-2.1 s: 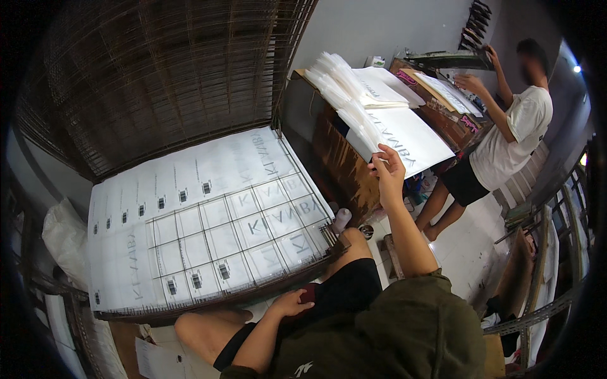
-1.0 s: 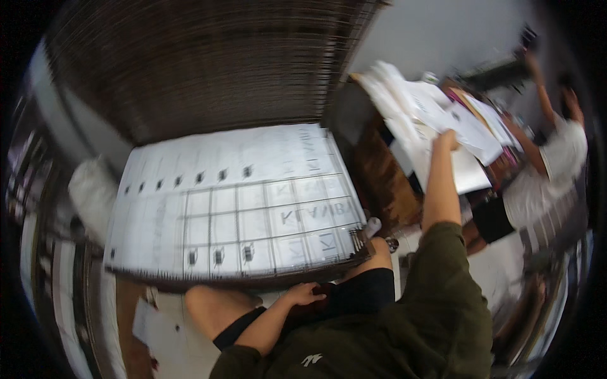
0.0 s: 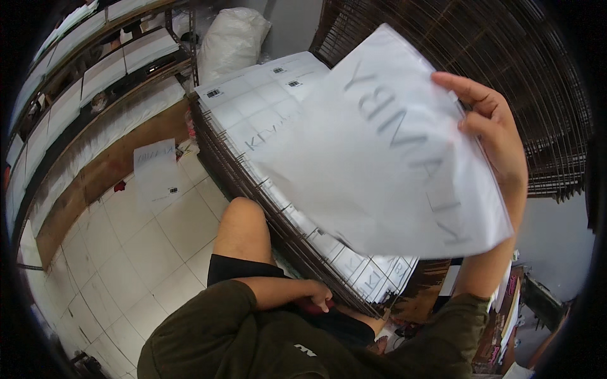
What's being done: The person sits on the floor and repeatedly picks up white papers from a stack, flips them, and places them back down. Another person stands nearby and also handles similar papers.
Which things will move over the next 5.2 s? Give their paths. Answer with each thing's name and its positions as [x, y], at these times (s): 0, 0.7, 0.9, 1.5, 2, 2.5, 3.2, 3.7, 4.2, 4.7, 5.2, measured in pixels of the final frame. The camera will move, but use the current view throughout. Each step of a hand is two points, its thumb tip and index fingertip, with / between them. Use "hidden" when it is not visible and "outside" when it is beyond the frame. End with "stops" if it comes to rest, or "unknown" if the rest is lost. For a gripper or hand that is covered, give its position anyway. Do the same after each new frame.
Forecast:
white KLAMBY printed plastic bag: [379, 156] [271, 139] [270, 139] [273, 134] stops
white KLAMBY printed plastic bag: hidden hidden hidden hidden hidden hidden [534, 318] [534, 318] [512, 289] [476, 223] [346, 149]
right hand: [466, 133]/[436, 84] [315, 175]/[330, 159] [314, 175]/[329, 157] [315, 170]/[331, 152] [342, 211]/[358, 200] [388, 291]/[397, 286] [395, 288]/[402, 284] [503, 309]/[490, 318] [521, 269]/[527, 279] [507, 177]/[507, 146] [453, 132]/[448, 94]

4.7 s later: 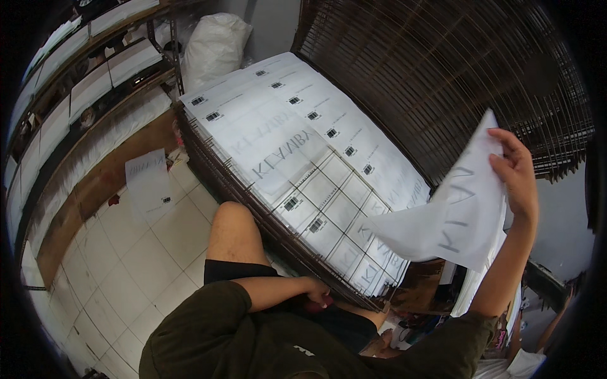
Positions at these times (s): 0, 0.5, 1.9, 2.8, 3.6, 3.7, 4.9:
white KLAMBY printed plastic bag: [455, 208] [323, 145] [279, 153] stops
white KLAMBY printed plastic bag: hidden hidden hidden [523, 305] [523, 305] [523, 305] [465, 217]
right hand: [495, 161]/[493, 129] [434, 119]/[427, 82] [334, 194]/[350, 179] [380, 275]/[392, 271] [500, 290]/[493, 294] [500, 290]/[492, 293] [495, 196]/[504, 156]

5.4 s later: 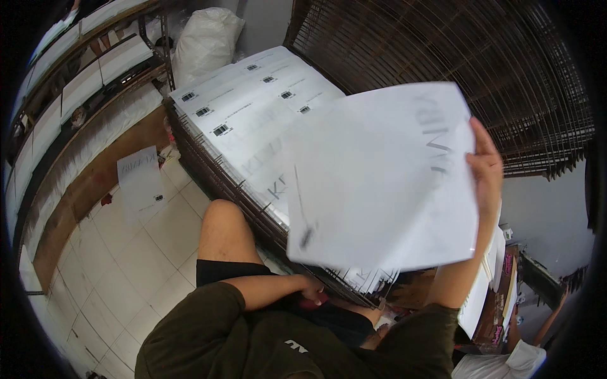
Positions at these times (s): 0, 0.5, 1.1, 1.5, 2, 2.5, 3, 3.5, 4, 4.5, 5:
white KLAMBY printed plastic bag: [384, 175] [297, 175] [295, 172] [294, 171] stops
white KLAMBY printed plastic bag: hidden hidden hidden hidden hidden hidden [524, 294] [524, 294] [502, 277] [440, 219] [354, 195]
right hand: [468, 160]/[470, 122] [343, 201]/[353, 185] [341, 203]/[354, 187] [339, 206]/[352, 190] [344, 209]/[360, 196] [365, 273]/[374, 266] [370, 272]/[383, 264] [501, 293]/[489, 298] [512, 261]/[515, 265] [477, 182]/[488, 136] [434, 215]/[441, 185]

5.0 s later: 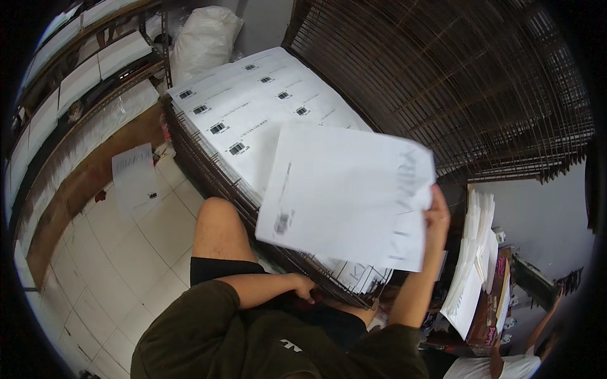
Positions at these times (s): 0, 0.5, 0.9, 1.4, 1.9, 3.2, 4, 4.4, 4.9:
white KLAMBY printed plastic bag: [346, 194] [309, 195] [306, 193] [288, 165] stops
white KLAMBY printed plastic bag: hidden hidden hidden hidden hidden [491, 283] [456, 215] [382, 218] [326, 215]
left hand: [312, 306]/[314, 291] [311, 305]/[308, 292] [313, 304]/[308, 292] [309, 305]/[310, 290] [303, 300]/[303, 287] [305, 299]/[303, 285] [310, 301]/[310, 286] stops
right hand: [424, 214]/[432, 185] [352, 233]/[363, 216] [349, 231]/[361, 214] [389, 254]/[399, 248] [372, 274]/[386, 268] [488, 284]/[477, 290] [491, 186]/[499, 169] [466, 217]/[475, 180] [366, 248]/[376, 232]

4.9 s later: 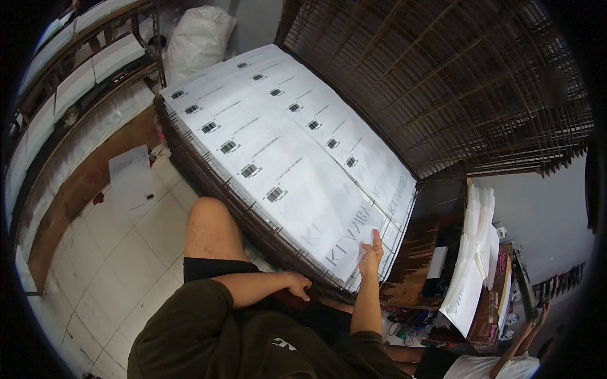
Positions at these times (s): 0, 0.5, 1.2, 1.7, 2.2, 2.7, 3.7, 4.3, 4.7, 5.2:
white KLAMBY printed plastic bag: [322, 213] [322, 213] [313, 202] stops
white KLAMBY printed plastic bag: hidden hidden hidden hidden hidden hidden [516, 304] [501, 295] [484, 296] [487, 247]
right hand: [363, 246]/[373, 230] [364, 245]/[375, 228] [367, 275]/[377, 269] [349, 266]/[356, 265] [352, 264]/[357, 265] [355, 265]/[359, 265] [486, 289]/[484, 292] [493, 281]/[484, 285] [487, 287]/[483, 289] [512, 209]/[517, 187]

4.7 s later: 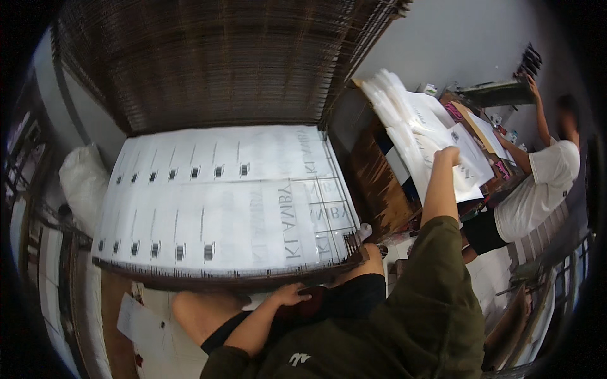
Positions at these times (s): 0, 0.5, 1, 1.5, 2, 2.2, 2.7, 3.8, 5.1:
white KLAMBY printed plastic bag: [460, 156] [387, 140] [289, 177] [289, 223] [287, 224] [284, 224] [284, 223] [304, 234] [304, 234]
left hand: [312, 297]/[304, 287] [313, 299]/[303, 289] [316, 297]/[309, 284] [318, 297]/[309, 286] [319, 298]/[310, 287] [318, 298]/[309, 287] [317, 298]/[308, 288] [295, 302]/[288, 293] [250, 195]/[281, 192]
right hand: [455, 147]/[454, 151] [382, 80]/[368, 57] [384, 126]/[357, 91] [347, 214]/[342, 198] [345, 218]/[340, 201] [344, 218]/[340, 201] [344, 218]/[341, 201] [422, 197]/[433, 187] [413, 196]/[406, 171]

